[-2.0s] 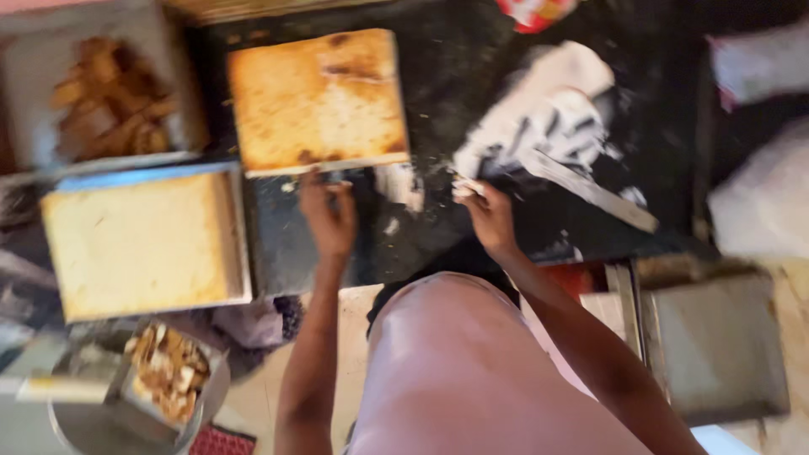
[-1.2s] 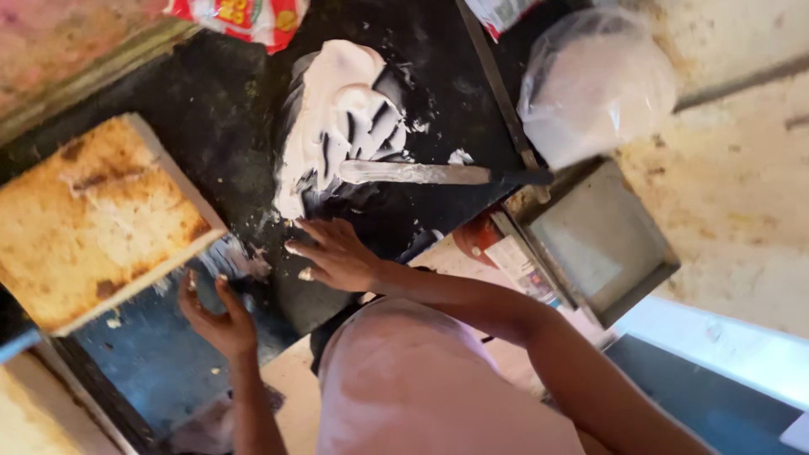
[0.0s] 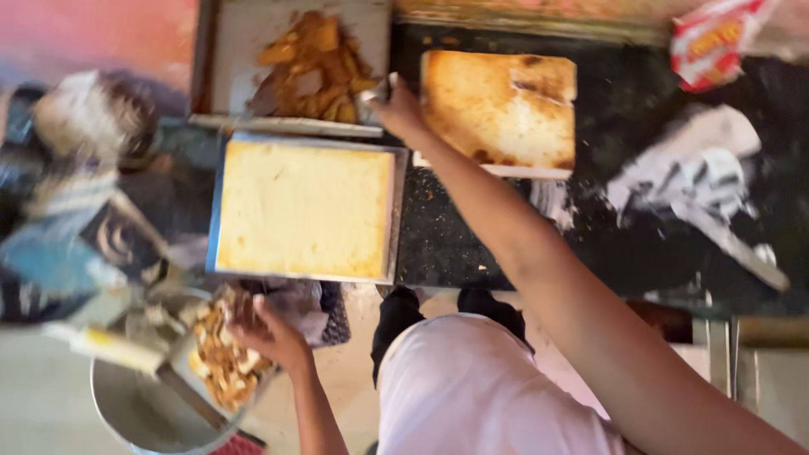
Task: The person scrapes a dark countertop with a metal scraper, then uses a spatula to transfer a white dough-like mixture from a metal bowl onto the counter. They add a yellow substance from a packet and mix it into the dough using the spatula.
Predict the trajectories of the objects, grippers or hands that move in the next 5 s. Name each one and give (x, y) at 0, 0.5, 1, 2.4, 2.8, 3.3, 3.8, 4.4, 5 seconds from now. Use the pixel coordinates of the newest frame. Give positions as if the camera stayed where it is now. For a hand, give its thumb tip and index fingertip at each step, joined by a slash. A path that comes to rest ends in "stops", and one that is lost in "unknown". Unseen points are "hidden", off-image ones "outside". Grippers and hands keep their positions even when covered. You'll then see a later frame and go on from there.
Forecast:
metal tray of dark brown cake scraps: (293, 63) (380, 56) outside hidden hidden hidden hidden hidden hidden
pale yellow sponge cake slab: (306, 210) (306, 210) (306, 210) (302, 194) (309, 189) (311, 201) (310, 145) (311, 74) (263, 106)
left hand: (261, 305)/(231, 307) (305, 226)/(255, 222) (462, 124)/(445, 97) (233, 190)/(205, 190) (238, 170)/(212, 164) (219, 162)/(234, 171) (205, 108)/(213, 106) (197, 40)/(175, 29) (416, 120)/(414, 115)
right hand: (368, 97)/(399, 72) (439, 106)/(432, 118) outside (387, 201)/(379, 197) (358, 181)/(361, 180) (343, 186)/(352, 173) (346, 120)/(362, 98) (370, 52)/(399, 34) (546, 136)/(559, 115)

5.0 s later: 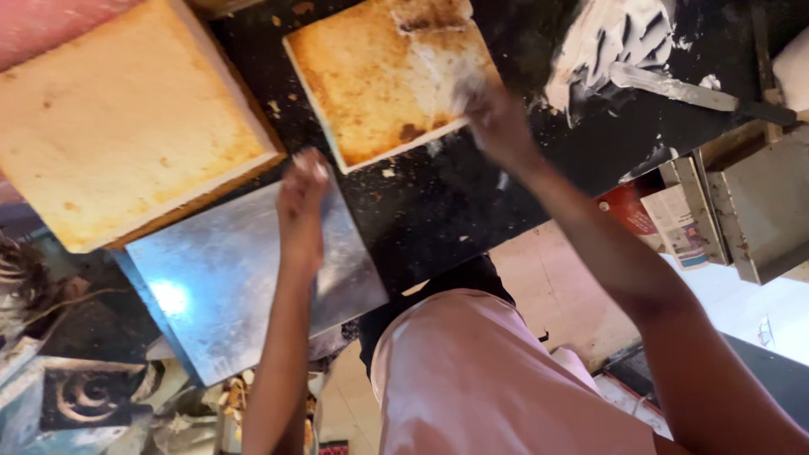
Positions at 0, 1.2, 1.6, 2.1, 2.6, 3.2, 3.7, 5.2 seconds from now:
browned, cracked sponge cake slab: (392, 76) (392, 76) (381, 105) (379, 112) (363, 121) (356, 124) (369, 132) (274, 262)
left hand: (318, 173)/(311, 162) (309, 111)/(306, 113) (298, 115)/(317, 137) (263, 151)/(317, 124) (305, 150)/(317, 126) (307, 146)/(318, 121) (314, 147)/(326, 122) (202, 288)/(223, 264)
right hand: (463, 109)/(465, 77) (496, 24)/outside (459, 49)/(454, 22) (461, 58)/(449, 23) (441, 70)/(437, 25) (431, 75)/(422, 27) (444, 86)/(436, 43) (346, 215)/(346, 177)

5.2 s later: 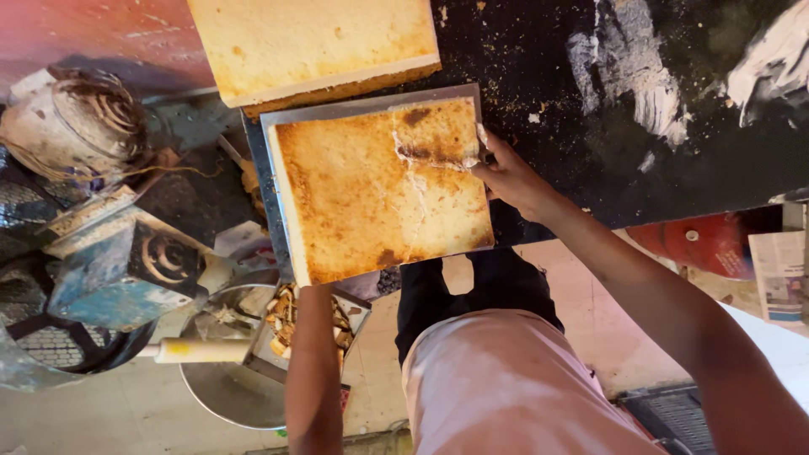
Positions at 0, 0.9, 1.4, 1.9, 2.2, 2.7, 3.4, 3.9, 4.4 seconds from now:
browned, cracked sponge cake slab: (383, 190) (383, 174) stops
left hand: (312, 193)/(334, 176) (340, 265)/(303, 215) (345, 257)/(298, 213) (281, 290)/(206, 336) (286, 280)/(223, 306) (444, 236)/(424, 207) (729, 188)/(734, 146) (715, 171)/(719, 134) (725, 175)/(737, 140)
right hand: (471, 165)/(479, 127) (458, 240)/(487, 178) (461, 233)/(492, 169) (418, 250)/(422, 243) (292, 352)/(277, 356) (581, 188)/(594, 164) outside outside outside

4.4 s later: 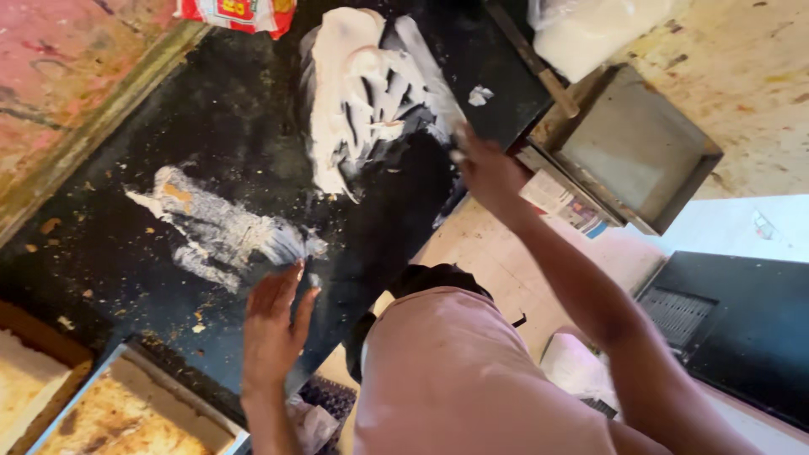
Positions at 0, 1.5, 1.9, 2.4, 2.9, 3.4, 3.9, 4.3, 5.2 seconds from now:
long wooden-handled scraper knife: (528, 54) (387, 173) (369, 225) (397, 194) (396, 260) (328, 145) (339, 273) (235, 177) (334, 214)
left hand: (315, 291)/(301, 263) (227, 379)/(205, 361) (281, 394)/(253, 381) (305, 434)/(282, 423) (303, 444)/(284, 432) (296, 404)/(270, 396) (306, 394)/(262, 415) (328, 416)/(289, 445) (321, 451)/outside
right hand: (468, 164)/(469, 132) (413, 203)/(404, 199) (400, 240)/(379, 216) (424, 209)/(402, 190) (426, 262)/(422, 264) (348, 159)/(328, 139) (377, 259)/(351, 253) (261, 183)/(230, 165) (358, 220)/(338, 207)

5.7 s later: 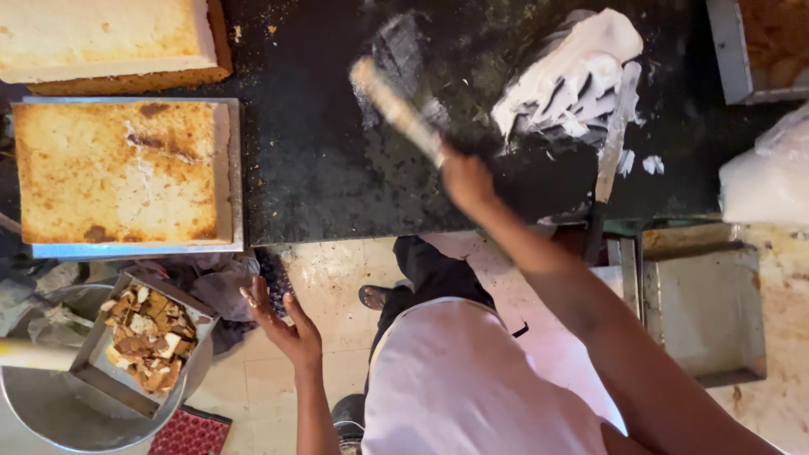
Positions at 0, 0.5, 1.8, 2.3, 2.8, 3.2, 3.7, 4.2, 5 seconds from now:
long wooden-handled scraper knife: (427, 142) (480, 168) hidden (382, 208) (381, 131) (368, 292) (366, 126) (380, 207) (379, 159)
left hand: (286, 299)/(243, 292) (295, 297)/(252, 285) (305, 304)/(267, 304) (300, 319)/(256, 316) (288, 398)/(245, 403) (280, 415)/(237, 427) (280, 361)/(235, 362) (275, 366)/(245, 364) (262, 347)/(231, 344)
right hand: (448, 167)/(441, 141) (485, 187)/(482, 168) unknown

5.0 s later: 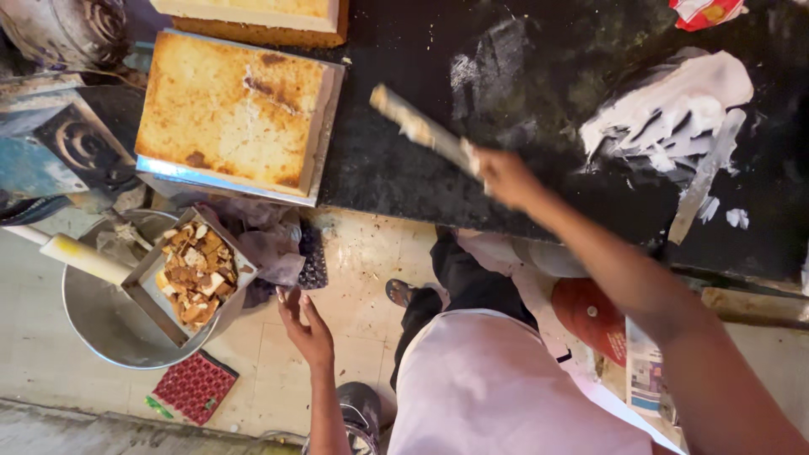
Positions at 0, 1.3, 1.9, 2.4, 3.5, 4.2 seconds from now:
long wooden-handled scraper knife: (458, 152) (429, 234) (584, 104) (459, 218) (434, 230) (224, 270)
left hand: (305, 297)/(278, 285) (350, 330)/(333, 319) (347, 327)/(331, 319) (354, 336)/(337, 327) (368, 269)/(355, 248) (307, 358)/(321, 348)
right hand: (478, 169)/(463, 152) (449, 251)/(438, 229) (585, 104)/(580, 99) (473, 236)/(476, 217) (455, 242)/(444, 232) (240, 325)/(248, 325)

